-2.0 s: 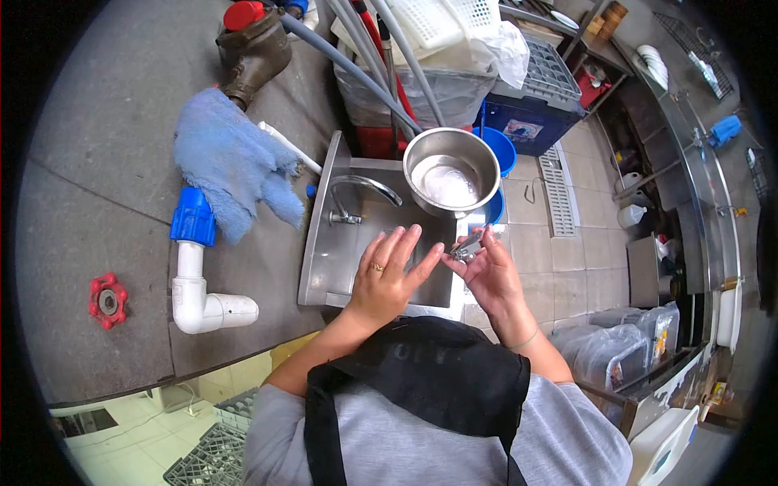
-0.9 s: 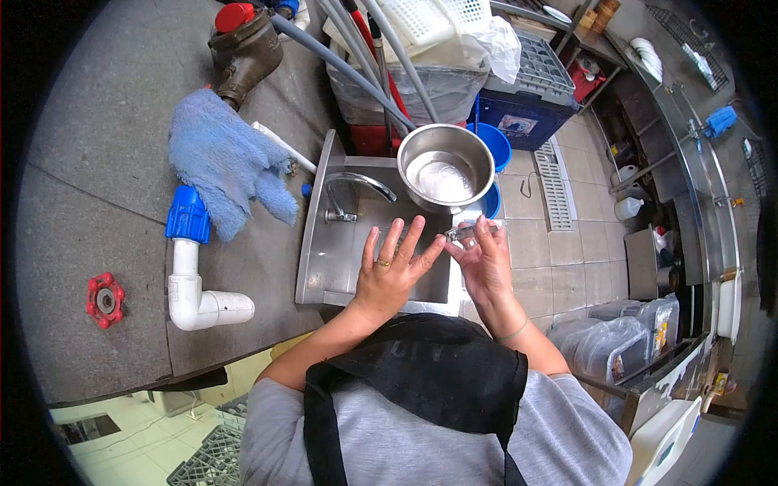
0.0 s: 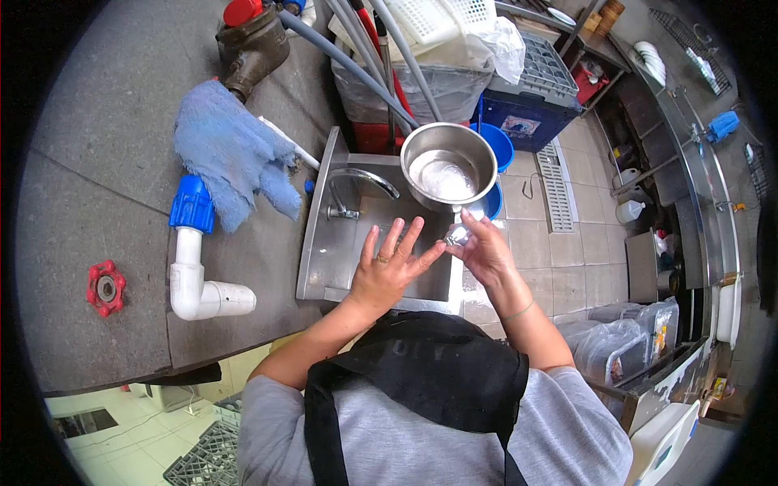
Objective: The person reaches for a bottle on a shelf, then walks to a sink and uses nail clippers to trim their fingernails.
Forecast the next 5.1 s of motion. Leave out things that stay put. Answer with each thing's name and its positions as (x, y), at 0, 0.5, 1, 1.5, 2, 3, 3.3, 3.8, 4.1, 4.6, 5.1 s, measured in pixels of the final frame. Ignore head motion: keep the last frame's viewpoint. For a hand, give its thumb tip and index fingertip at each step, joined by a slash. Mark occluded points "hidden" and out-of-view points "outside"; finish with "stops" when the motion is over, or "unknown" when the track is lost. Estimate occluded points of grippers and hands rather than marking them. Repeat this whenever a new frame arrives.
right hand: (465, 211)/(462, 214) (461, 216)/(468, 218) (458, 215)/(466, 218) (446, 215)/(461, 218) (442, 220)/(454, 219) (448, 217)/(456, 219) (450, 217)/(456, 218) (457, 212)/(459, 214) stops

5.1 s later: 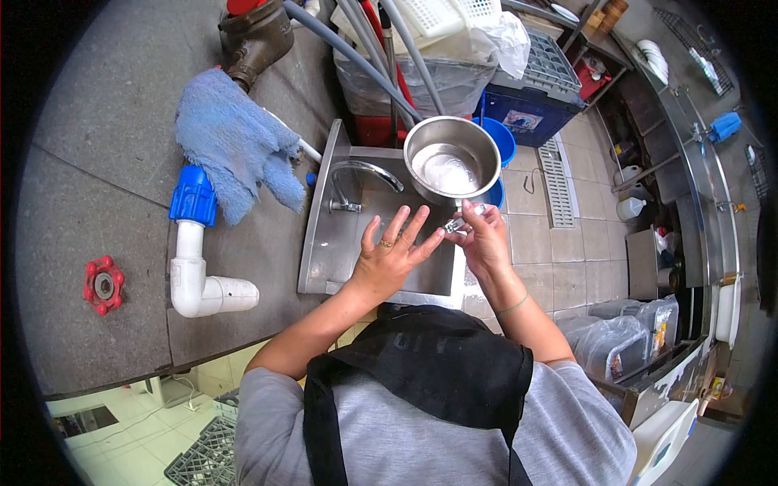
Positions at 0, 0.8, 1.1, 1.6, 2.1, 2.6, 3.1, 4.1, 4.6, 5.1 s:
silver metal nail clippers: (458, 222) (458, 222) (458, 222) (457, 232) (446, 237) (441, 232) (440, 242) (433, 223) stops
left hand: (414, 249)/(439, 231) (410, 246)/(440, 232) (408, 246)/(441, 234) (417, 245)/(396, 201) (421, 259)/(439, 235) (418, 270)/(451, 261) (417, 274)/(450, 267) (409, 228)/(413, 229) stops
right hand: (466, 202)/(472, 206) (465, 198)/(467, 204) (464, 200)/(468, 204) (461, 208)/(450, 213) (438, 218)/(440, 231) (433, 222)/(437, 234) (425, 220)/(432, 238) (449, 213)/(445, 213) (449, 216)/(448, 210) (445, 220)/(451, 210)

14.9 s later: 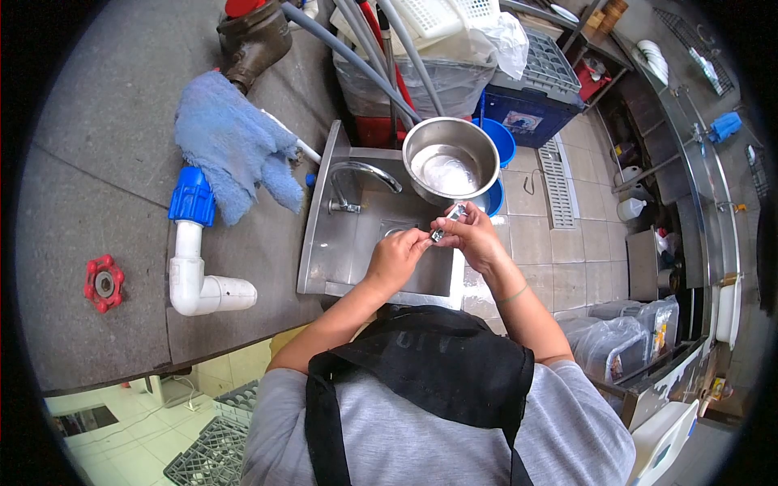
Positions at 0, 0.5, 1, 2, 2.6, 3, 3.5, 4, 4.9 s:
left hand: (429, 243)/(423, 239) (428, 244)/(423, 240) (425, 241)/(421, 238) (420, 226)/(425, 227) (419, 226)/(424, 227) (422, 226)/(427, 227) (423, 225)/(428, 226) (422, 225)/(427, 226) (429, 233)/(430, 232)
right hand: (441, 221)/(447, 210) (436, 225)/(445, 210) (437, 218)/(448, 209) (449, 215)/(460, 199) (445, 217)/(460, 200) (447, 216)/(461, 203) (451, 213)/(458, 202) (447, 215)/(459, 203) (459, 213)/(463, 196)

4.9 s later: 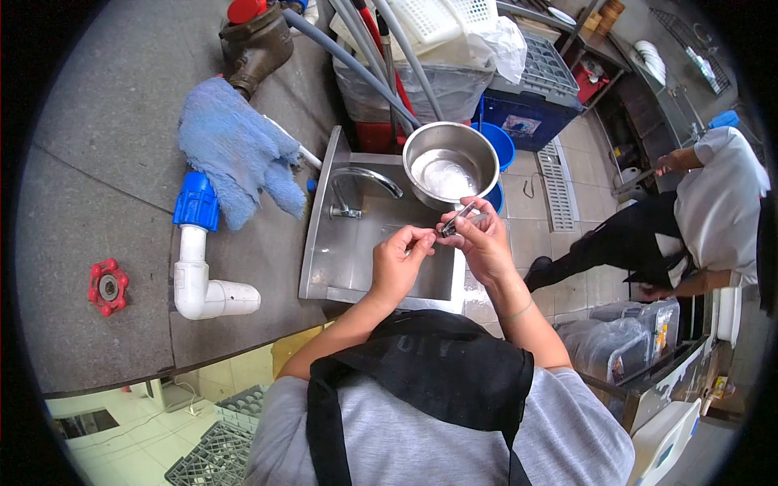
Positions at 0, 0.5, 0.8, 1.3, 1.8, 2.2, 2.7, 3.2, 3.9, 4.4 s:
silver metal nail clippers: (455, 222) (455, 225) (454, 224) (458, 222) (468, 231) (447, 241) (445, 239) (462, 230) (468, 233) (468, 234)
left hand: (431, 237)/(431, 236) (435, 241)/(434, 240) (434, 241)/(432, 240) (434, 239)/(434, 238) (438, 240)/(432, 231) (439, 247)/(432, 227) (434, 246)/(428, 228) (428, 244)/(434, 239) (444, 252)/(444, 243) (444, 252)/(443, 243)
right hand: (459, 217)/(463, 200) (456, 220)/(460, 202) (452, 220)/(460, 203) (460, 215)/(457, 200) (444, 239)/(443, 237) (437, 233)/(441, 242) (437, 235)/(438, 242) (482, 220)/(462, 199) (485, 242)/(488, 199) (478, 244)/(485, 201)

